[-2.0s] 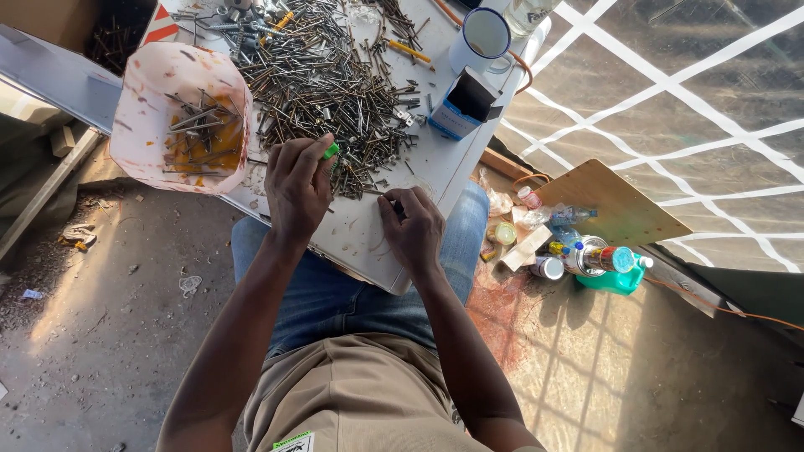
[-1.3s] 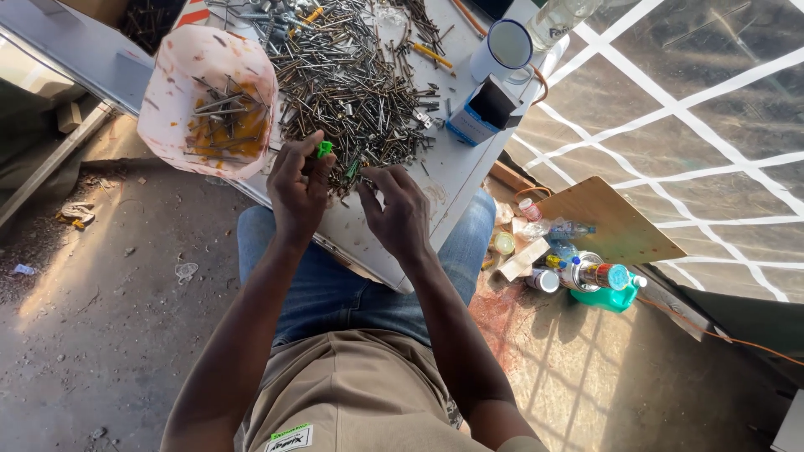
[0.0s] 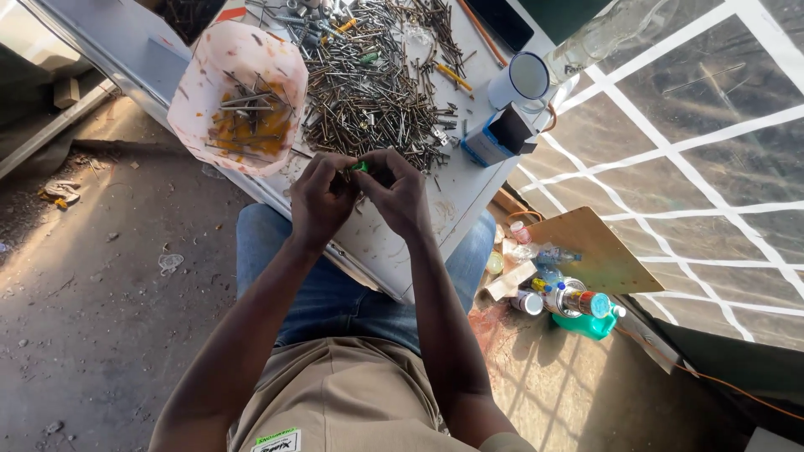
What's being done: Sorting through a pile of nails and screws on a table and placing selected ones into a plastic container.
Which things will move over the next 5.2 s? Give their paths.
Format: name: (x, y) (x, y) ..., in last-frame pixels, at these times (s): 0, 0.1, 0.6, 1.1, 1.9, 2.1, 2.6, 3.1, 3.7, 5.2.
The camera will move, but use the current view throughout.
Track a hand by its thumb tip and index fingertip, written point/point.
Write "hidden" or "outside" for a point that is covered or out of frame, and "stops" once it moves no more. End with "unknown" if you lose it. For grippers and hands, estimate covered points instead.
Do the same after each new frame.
small green plastic piece: (361, 166) (369, 149) (358, 79) stops
left hand: (360, 167)/(355, 161) (369, 173)/(347, 158) (306, 178)/(312, 187) (323, 169)/(330, 175) (322, 207)/(330, 225) (323, 205)/(337, 224) (299, 209)/(311, 229) (277, 261)/(267, 272) (264, 237)/(274, 248) (351, 164)/(365, 179)
right hand: (353, 173)/(359, 161) (363, 155)/(368, 147) (315, 169)/(317, 154) (357, 155)/(358, 156) (351, 182)/(352, 173) (383, 172)/(382, 166) (435, 205)/(448, 201) (459, 262)/(490, 266) (456, 285)/(452, 297) (392, 163)/(399, 147)

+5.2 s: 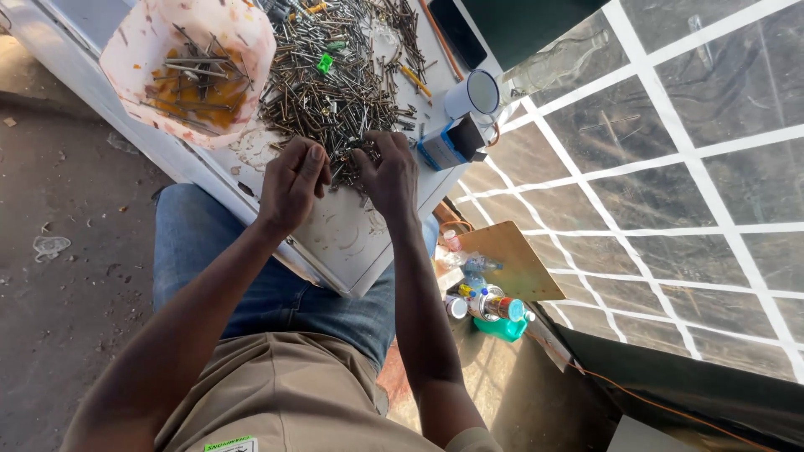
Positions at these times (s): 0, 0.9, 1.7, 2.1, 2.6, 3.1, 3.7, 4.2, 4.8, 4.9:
right hand: (356, 153)/(364, 138) (386, 125)/(384, 121) (377, 164)/(379, 164) (374, 160)/(369, 149) (390, 155)/(388, 147) (399, 156)/(400, 152) (396, 164)/(394, 153) (379, 154)/(377, 138) (373, 159)/(370, 150) (372, 153)/(370, 145)

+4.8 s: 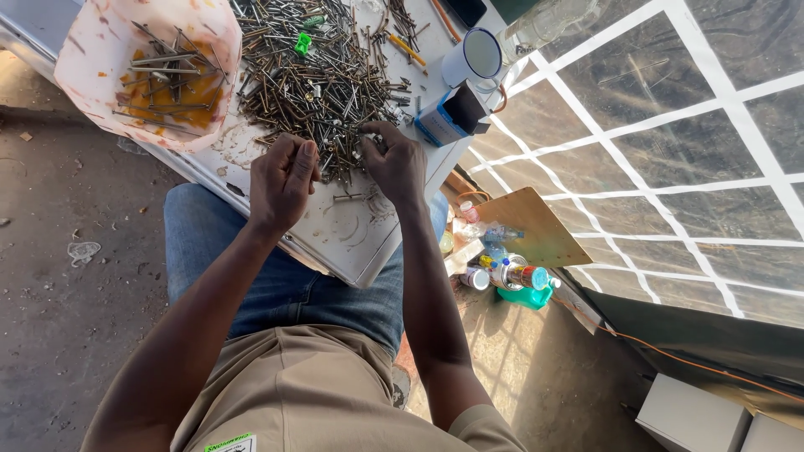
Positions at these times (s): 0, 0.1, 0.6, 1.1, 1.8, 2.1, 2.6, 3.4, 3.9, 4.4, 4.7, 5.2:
handful of dark screws: hidden hidden hidden hidden hidden hidden hidden hidden hidden (359, 200) (394, 183) (396, 183)
left hand: (307, 143)/(317, 162) (308, 142)/(317, 163) (308, 142)/(317, 162) (307, 141)/(318, 160) (285, 140)/(305, 161) (270, 140)/(295, 157) (276, 140)/(299, 158) (277, 140)/(299, 158) (289, 141)/(297, 157) (344, 174)/(338, 155) (279, 129)/(284, 122) (344, 238)/(336, 217)
right hand: (366, 141)/(362, 132) (364, 136)/(361, 127) (361, 128)/(360, 116) (358, 129)/(359, 123) (343, 98)/(337, 113) (313, 125)/(307, 117) (331, 133)/(334, 127) (326, 154)/(336, 143) (390, 149)/(383, 148) (377, 157)/(357, 183) (420, 154)/(388, 180) (420, 156)/(386, 182)

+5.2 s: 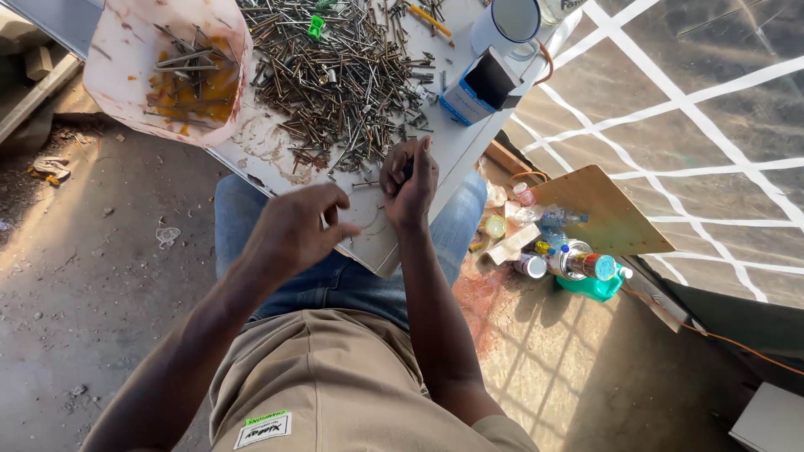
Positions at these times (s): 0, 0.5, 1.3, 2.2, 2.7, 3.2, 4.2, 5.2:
handful of dark screws: (407, 169) (405, 174) hidden (411, 164) (431, 187) (430, 189) hidden hidden
left hand: (355, 228)/(346, 207) (346, 154)/(340, 157) (296, 116)/(297, 108) (401, 171)/(399, 163) (373, 133)/(371, 120) (369, 87)/(372, 81) (387, 82)/(388, 69) (355, 24)/(363, 32)
right hand: (431, 139)/(397, 169) (429, 142)/(395, 173) (420, 140)/(389, 170) (434, 136)/(397, 147) (456, 155)/(423, 181) (451, 156)/(418, 183) (437, 158)/(414, 187) (432, 154)/(409, 182)

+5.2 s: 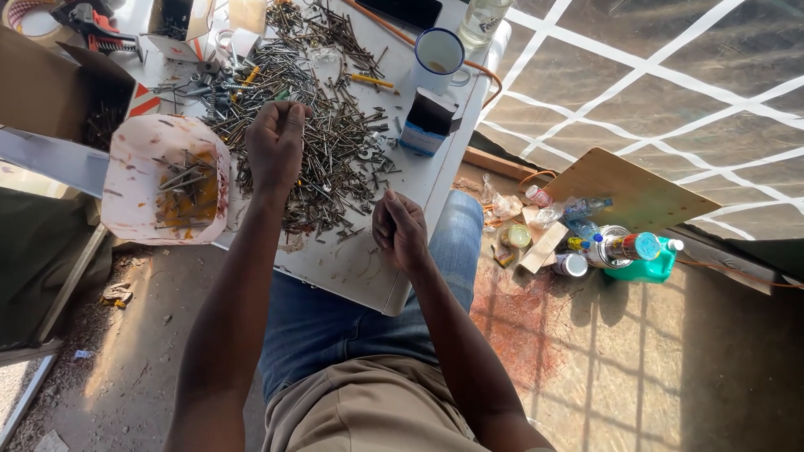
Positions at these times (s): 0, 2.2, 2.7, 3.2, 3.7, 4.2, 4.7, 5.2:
left hand: (294, 106)/(305, 109) (333, 119)/(333, 126) (334, 134)/(328, 149) (328, 150)/(335, 164) (284, 144)/(291, 158) (328, 151)/(326, 135) (331, 150)/(332, 138) (342, 150)/(337, 150)
right hand: (390, 190)/(379, 220) (393, 184)/(378, 173) (415, 193)/(413, 220) (356, 171)/(348, 186) (383, 187)/(373, 203) (381, 185)/(367, 204) (380, 180)/(365, 200) (378, 178)/(366, 199)

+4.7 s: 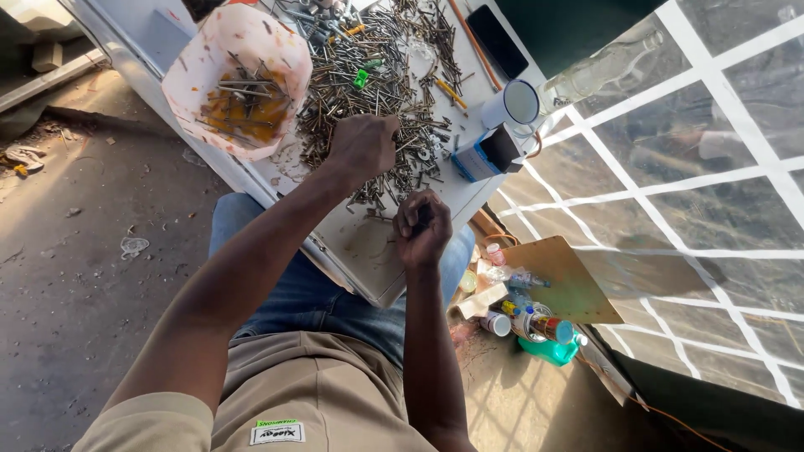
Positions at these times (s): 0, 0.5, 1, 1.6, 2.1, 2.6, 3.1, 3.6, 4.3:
handful of dark screws: (422, 216) (423, 215) (425, 213) hidden hidden (385, 182) hidden hidden hidden
left hand: (391, 145)/(395, 135) (398, 149)/(392, 147) (405, 159)/(401, 164) (382, 191)/(394, 211) (382, 201)/(382, 232) (398, 135)/(401, 157) outside outside (418, 319)/(411, 297)
right hand: (437, 197)/(414, 207) (435, 194)/(414, 207) (446, 188)/(422, 197) (388, 213)/(371, 218) (403, 225)/(381, 221) (449, 210)/(412, 214) (438, 202)/(411, 218) (429, 198)/(404, 217) (480, 349)/(472, 358)

